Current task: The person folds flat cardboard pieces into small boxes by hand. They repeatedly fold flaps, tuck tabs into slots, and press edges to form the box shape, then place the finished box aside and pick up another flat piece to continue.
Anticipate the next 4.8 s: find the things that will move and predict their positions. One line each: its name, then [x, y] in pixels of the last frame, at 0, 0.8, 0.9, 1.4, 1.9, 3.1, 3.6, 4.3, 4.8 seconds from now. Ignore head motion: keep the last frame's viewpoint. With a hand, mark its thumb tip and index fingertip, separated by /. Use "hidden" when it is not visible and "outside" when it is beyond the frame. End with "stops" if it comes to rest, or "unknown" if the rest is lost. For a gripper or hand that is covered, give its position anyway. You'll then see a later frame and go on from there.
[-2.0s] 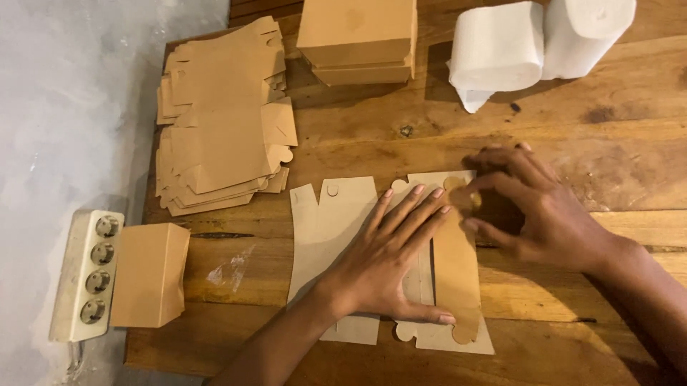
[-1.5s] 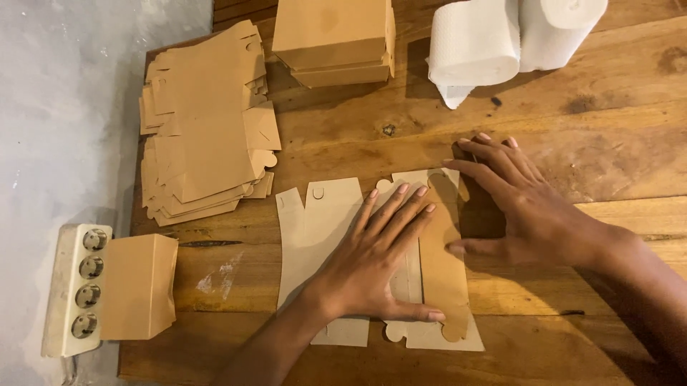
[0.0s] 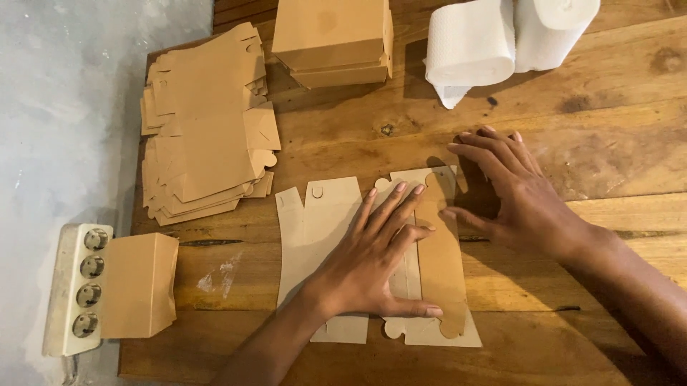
flat die-cut cardboard box blank: [377, 259] [376, 260] [377, 261] [377, 259] [379, 258] [378, 262] [405, 257] [377, 258] [366, 267]
left hand: [438, 318]/[430, 234] [438, 319]/[433, 231] [438, 318]/[432, 233] [439, 319]/[431, 235] [441, 317]/[434, 233] [406, 247]/[398, 196] [334, 219]/[344, 209] [239, 164]/[249, 136] [433, 309]/[422, 202]
right hand: [448, 216]/[452, 145] [443, 306]/[440, 157] [443, 299]/[434, 161] [447, 212]/[453, 149] [445, 264]/[446, 153] [469, 241]/[402, 223] [501, 241]/[498, 230] [457, 245]/[446, 227] [466, 223]/[453, 242]

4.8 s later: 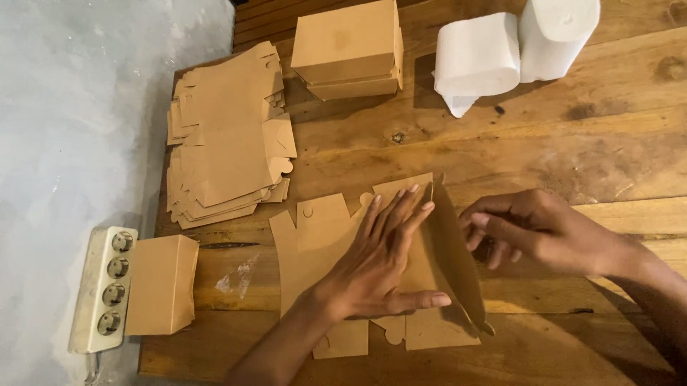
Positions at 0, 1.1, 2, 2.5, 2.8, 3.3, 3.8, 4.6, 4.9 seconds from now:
left hand: [444, 306]/[432, 203] [438, 300]/[439, 211] [436, 279]/[438, 212] stops
right hand: [475, 224]/[463, 244] [450, 251]/[444, 178] [449, 300]/[434, 181] [449, 241]/[451, 162] [449, 244]/[450, 166] [448, 309]/[437, 182] [448, 302]/[432, 182] [447, 238]/[450, 164] [448, 286]/[444, 168]

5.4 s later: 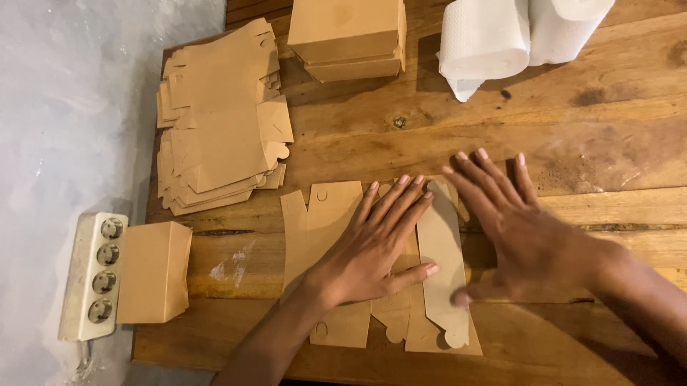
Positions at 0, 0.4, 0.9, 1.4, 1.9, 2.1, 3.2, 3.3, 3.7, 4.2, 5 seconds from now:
flat die-cut cardboard box blank: [381, 266] [378, 262] [371, 251] [376, 251] [376, 244] [376, 243] [377, 246] [377, 246] [377, 247] [376, 247] [389, 246]
left hand: [437, 270]/[431, 193] [440, 274]/[432, 186] [436, 259]/[435, 180] [437, 258]/[433, 181] [438, 244]/[441, 179] [441, 247]/[442, 178] [432, 233]/[436, 185] [432, 233]/[438, 186] [434, 234]/[438, 184] [432, 234]/[436, 184] [357, 176]/[386, 147]
right hand: [447, 307]/[445, 164] [444, 239]/[446, 153] [452, 207]/[438, 163] [452, 226]/[429, 161] [449, 265]/[426, 157] [448, 263]/[433, 152] [444, 291]/[430, 154] [441, 300]/[425, 161] [449, 254]/[428, 156] [459, 215]/[443, 149] [488, 244]/[467, 231]

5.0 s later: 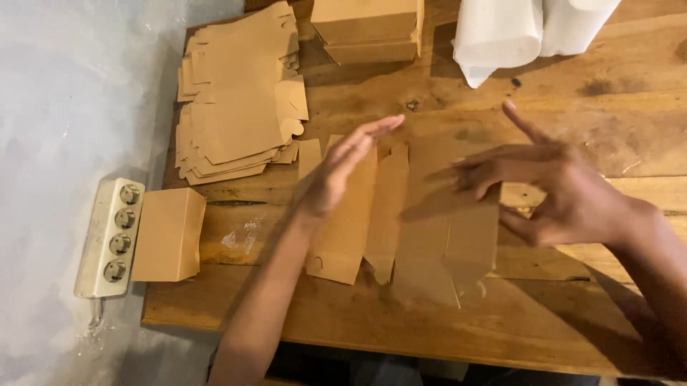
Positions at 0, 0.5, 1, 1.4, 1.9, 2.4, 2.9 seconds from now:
flat die-cut cardboard box blank: [395, 214] [389, 126] [372, 205] [379, 214] [381, 195] [383, 193] [387, 194]
left hand: [370, 143]/[398, 121] [217, 108]/[280, 99] [305, 168]/[315, 140] [302, 123]/[301, 112] [431, 212]/[416, 152] [446, 239]/[415, 146] [448, 241]/[412, 145]
right hand: [489, 216]/[470, 200] [499, 137]/[513, 128] [485, 177]/[480, 181] [481, 206]/[488, 206] [473, 236]/[460, 236] [473, 205]/[461, 180] [470, 251]/[441, 146]

